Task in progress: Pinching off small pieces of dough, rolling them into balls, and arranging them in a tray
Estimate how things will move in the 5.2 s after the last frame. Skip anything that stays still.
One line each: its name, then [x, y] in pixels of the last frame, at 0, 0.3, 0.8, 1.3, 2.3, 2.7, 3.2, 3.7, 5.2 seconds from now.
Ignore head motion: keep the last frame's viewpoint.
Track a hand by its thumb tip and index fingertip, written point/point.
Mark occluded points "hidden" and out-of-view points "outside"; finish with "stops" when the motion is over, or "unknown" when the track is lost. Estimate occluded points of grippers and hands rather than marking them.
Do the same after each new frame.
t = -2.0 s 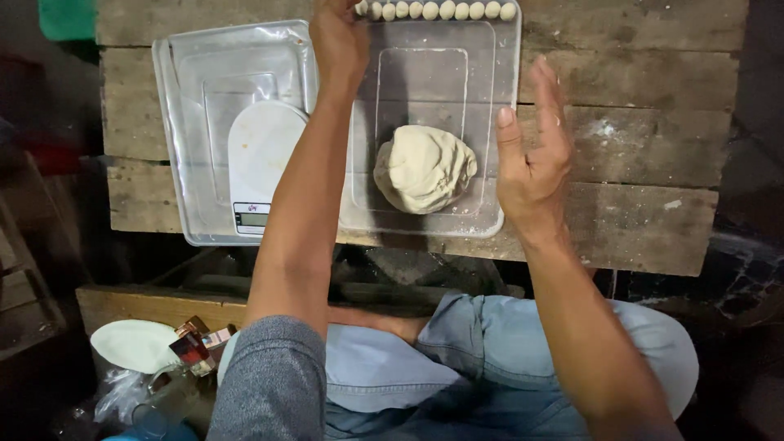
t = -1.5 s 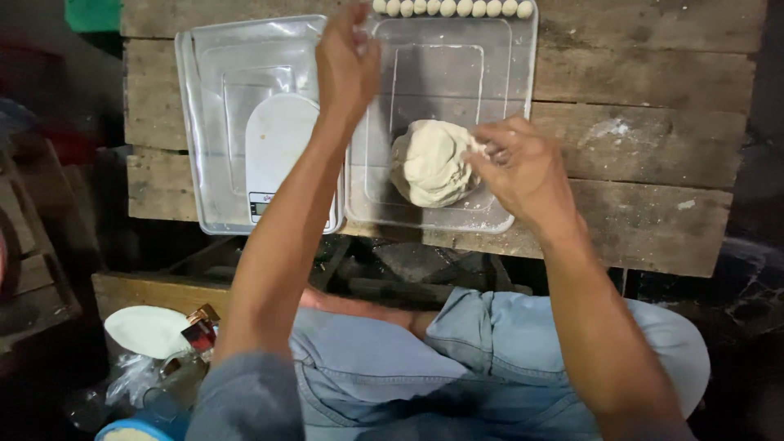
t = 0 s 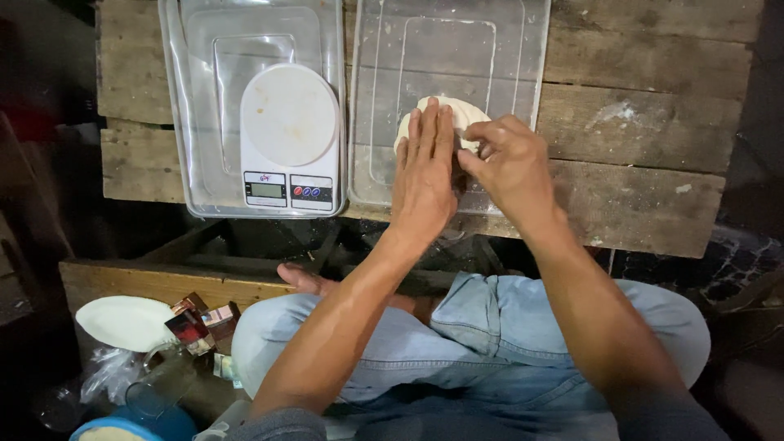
small piece of dough: hidden hidden [471, 118] [409, 104] [411, 122] [459, 141] [466, 139] [472, 140] [459, 145]
left hand: [442, 180]/[447, 109] [446, 171]/[453, 111] [466, 167]/[435, 103] [406, 114]/[404, 108] [411, 125]/[408, 115] [463, 153]/[455, 123] [453, 138]/[453, 129] [459, 149]/[460, 128] [466, 146]/[462, 135]
right hand: [455, 156]/[468, 135] [457, 156]/[462, 144] [492, 125]/[489, 109] [518, 107]/[483, 96] [450, 152]/[461, 119] [469, 143]/[477, 125] [471, 146]/[480, 127] [488, 137]/[484, 136] [464, 149]/[468, 133]

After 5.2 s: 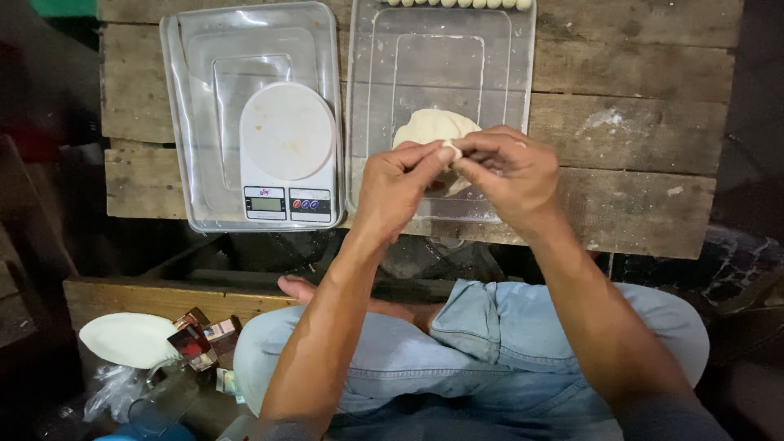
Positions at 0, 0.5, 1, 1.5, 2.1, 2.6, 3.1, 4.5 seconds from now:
left hand: [456, 153]/[453, 143] [448, 155]/[454, 150] [453, 160]/[457, 154] [477, 210]/[509, 218] [427, 309]/[480, 284] outside outside [535, 195]/[565, 206]
right hand: [455, 156]/[458, 140] [467, 168]/[473, 143] [467, 154]/[471, 121] [464, 246]/[468, 141] outside outside outside [520, 217]/[599, 116]

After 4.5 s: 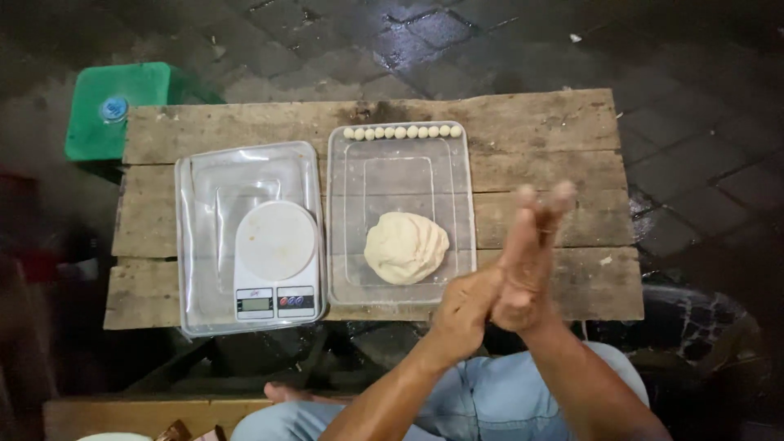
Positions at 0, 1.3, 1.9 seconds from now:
small piece of dough: hidden [464, 246] [348, 127]
left hand: [485, 276]/[512, 282] [476, 246]/[478, 230] [343, 131]/[348, 121]
right hand: [468, 295]/[500, 224] [494, 213]/[490, 204] [463, 221]/[456, 215]

